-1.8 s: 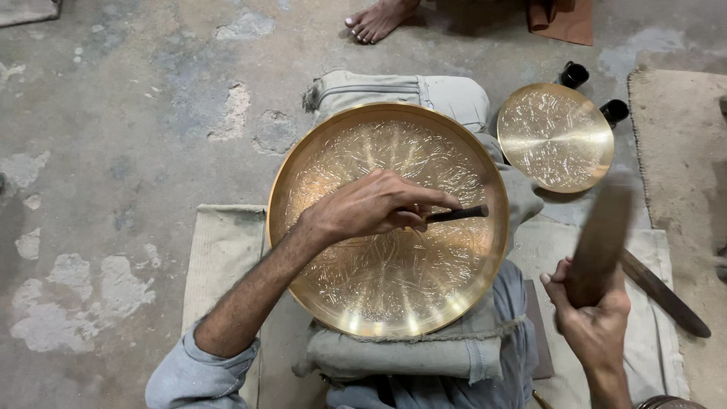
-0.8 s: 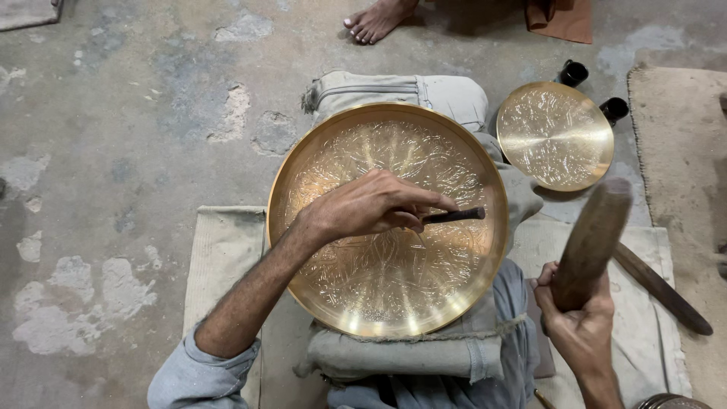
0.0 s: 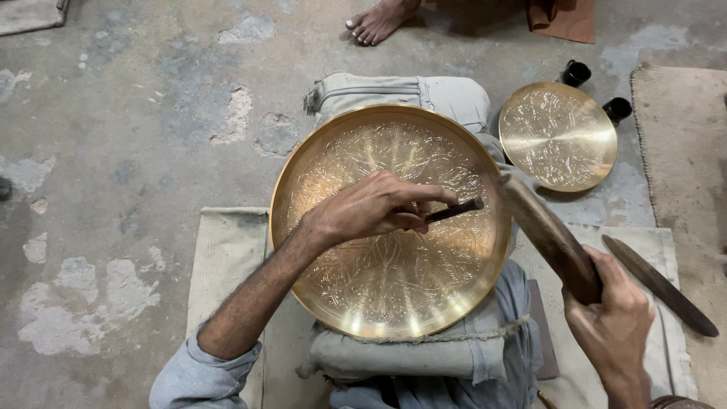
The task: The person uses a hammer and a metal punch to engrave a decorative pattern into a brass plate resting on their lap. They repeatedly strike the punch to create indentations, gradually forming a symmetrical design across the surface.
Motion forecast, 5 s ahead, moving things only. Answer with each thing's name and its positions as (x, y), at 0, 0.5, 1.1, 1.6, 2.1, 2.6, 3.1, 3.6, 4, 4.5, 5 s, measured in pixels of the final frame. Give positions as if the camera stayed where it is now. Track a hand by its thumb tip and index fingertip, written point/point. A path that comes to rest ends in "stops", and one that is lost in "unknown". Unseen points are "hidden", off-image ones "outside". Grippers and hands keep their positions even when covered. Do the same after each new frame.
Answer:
dark metal punch: (452, 210) (452, 213) (453, 213) (454, 215) (452, 219) (436, 173) (280, 235) (252, 264) (255, 266) (269, 247) (304, 125)
wooden hammer stick: (552, 241) (536, 251) (536, 245) (607, 238) (549, 258) (598, 279) (591, 339) (576, 322) (579, 318) (572, 310) (580, 315)
left hand: (422, 224)/(454, 203) (422, 228)/(457, 206) (422, 225)/(455, 207) (421, 228)/(454, 208) (420, 230)/(454, 212) (414, 194)/(436, 163) (302, 255)/(288, 223) (277, 282)/(255, 251) (274, 255)/(273, 247) (291, 242)/(275, 215) (313, 137)/(320, 116)
right hand: (572, 281)/(583, 247) (557, 287)/(567, 255) (565, 289)/(570, 256) (556, 278)/(580, 259) (540, 296)/(552, 268) (534, 313)/(554, 298) (506, 342)/(527, 336) (500, 331)/(518, 324) (499, 326)/(518, 320) (496, 321)/(514, 315) (499, 321)/(520, 318)

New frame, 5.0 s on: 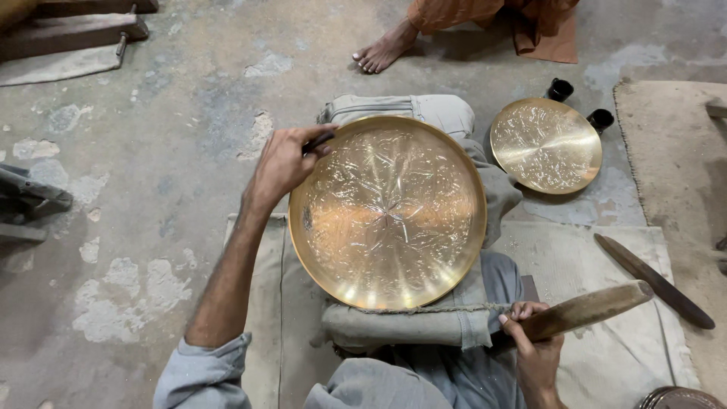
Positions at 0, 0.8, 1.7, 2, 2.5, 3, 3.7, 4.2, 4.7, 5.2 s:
dark metal punch: (317, 142) (278, 202) (298, 142) (310, 205) (376, 301) (321, 301) (261, 239) (423, 181) (454, 198) (457, 202)
wooden hammer stick: (579, 311) (575, 305) (579, 309) (575, 307) (529, 300) (516, 285) (562, 276) (584, 306) (548, 249) (577, 204)
frayed cloth strip: (423, 310) (423, 310) (423, 310) (423, 310) (421, 313) (407, 301) (420, 310) (429, 316) stops
left hand: (325, 152)/(330, 134) (304, 197)/(299, 176) (326, 133)/(327, 127) (340, 200)/(340, 190) (385, 310)/(396, 293) (335, 310)/(335, 298) (276, 243)/(284, 234) (421, 206)/(427, 162) (436, 219)/(456, 185) (439, 221)/(461, 191)
right hand: (502, 321)/(522, 317) (507, 320)/(525, 313) (510, 325)/(528, 318) (510, 323)/(524, 314) (520, 337)/(522, 323) (495, 330)/(493, 306) (515, 308)/(526, 292) (510, 331)/(514, 330) (537, 309)/(553, 280) (562, 275)/(583, 231)

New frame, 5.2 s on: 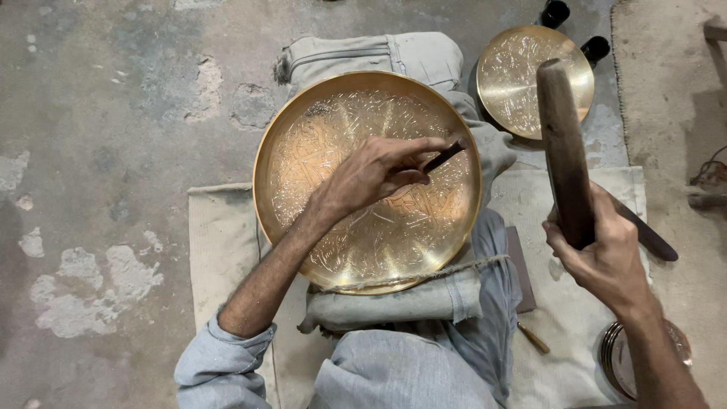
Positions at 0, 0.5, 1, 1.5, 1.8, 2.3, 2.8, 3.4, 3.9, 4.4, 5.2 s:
wooden hammer stick: (566, 153) (564, 147) (578, 148) (574, 152) (589, 141) (581, 148) (585, 143) (535, 166) (546, 165) (545, 164) (589, 144)
right hand: (546, 227)/(570, 181) (576, 210)/(600, 152) (589, 207)/(616, 149) (586, 204)/(614, 151) (586, 205)/(611, 150) (582, 210)/(607, 155) (581, 212)/(601, 159) (590, 201)/(581, 157) (588, 204)/(591, 159) (588, 199)/(589, 153) (582, 201)/(611, 153)

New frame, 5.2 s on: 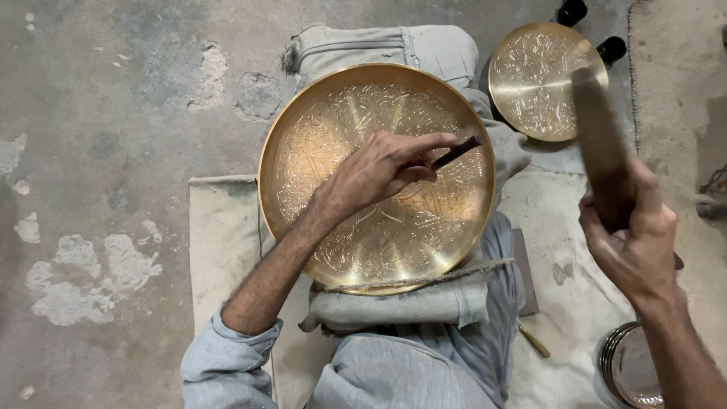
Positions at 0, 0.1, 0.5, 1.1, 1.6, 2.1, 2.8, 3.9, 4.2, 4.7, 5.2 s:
wooden hammer stick: (602, 148) (545, 168) (609, 144) (548, 163) (558, 164) (561, 159) (548, 162) (584, 140) (543, 163) (546, 155) (552, 160)
right hand: (592, 206)/(625, 158) (598, 207)/(593, 162) (586, 204)/(619, 149) (598, 201)/(596, 162) (595, 200)/(607, 160) (597, 205)/(613, 157) (598, 193)/(599, 152) (587, 209)/(610, 153) (596, 203)/(592, 154) (601, 199)/(599, 156) (594, 193)/(598, 148)

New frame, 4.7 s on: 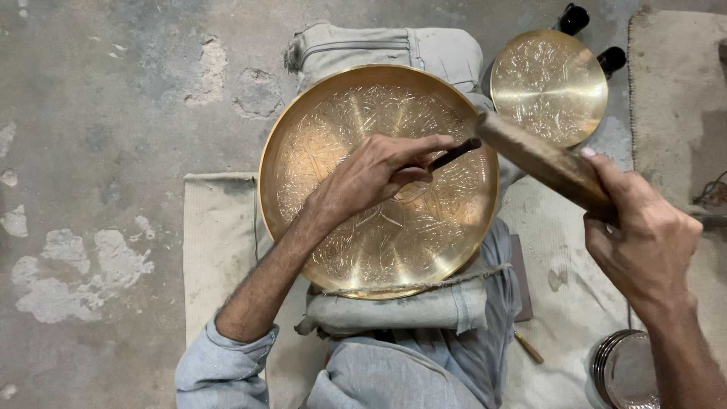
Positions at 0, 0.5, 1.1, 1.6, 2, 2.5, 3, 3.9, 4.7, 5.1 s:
wooden hammer stick: (546, 162) (553, 167) (558, 163) (537, 166) (583, 144) (549, 165) (536, 162) (596, 139) (612, 128) (563, 155)
left hand: (426, 179)/(453, 142) (425, 180)/(453, 141) (424, 179)/(450, 139) (423, 178)/(450, 140) (422, 178)/(448, 138) (422, 179)/(447, 137) (421, 176)/(444, 135) stops
right hand: (599, 208)/(599, 165) (592, 201)/(599, 157) (585, 212)/(595, 160) (591, 208)/(588, 159) (587, 212)/(609, 153) (588, 215)/(591, 160) (591, 214)/(582, 156) (582, 194)/(618, 137) (582, 191)/(618, 141) (591, 197)/(611, 143)

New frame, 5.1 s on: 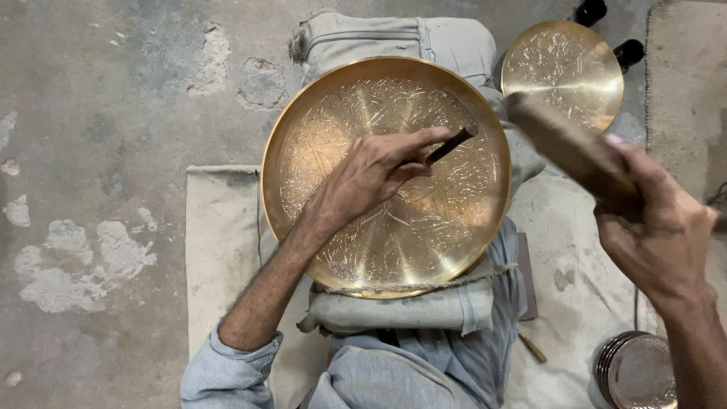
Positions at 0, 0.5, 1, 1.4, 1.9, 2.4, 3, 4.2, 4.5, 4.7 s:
wooden hammer stick: (575, 152) (586, 147) (613, 134) (559, 153) (585, 146) (612, 130) (548, 152) (549, 147) (583, 137) (558, 152)
right hand: (602, 197)/(625, 141) (601, 187)/(631, 131) (595, 193)/(617, 144) (609, 196)/(612, 144) (602, 192)/(622, 135) (598, 190)/(644, 131) (601, 198)/(594, 141) (596, 202)/(608, 135) (597, 192)/(630, 120) (605, 201)/(610, 135)

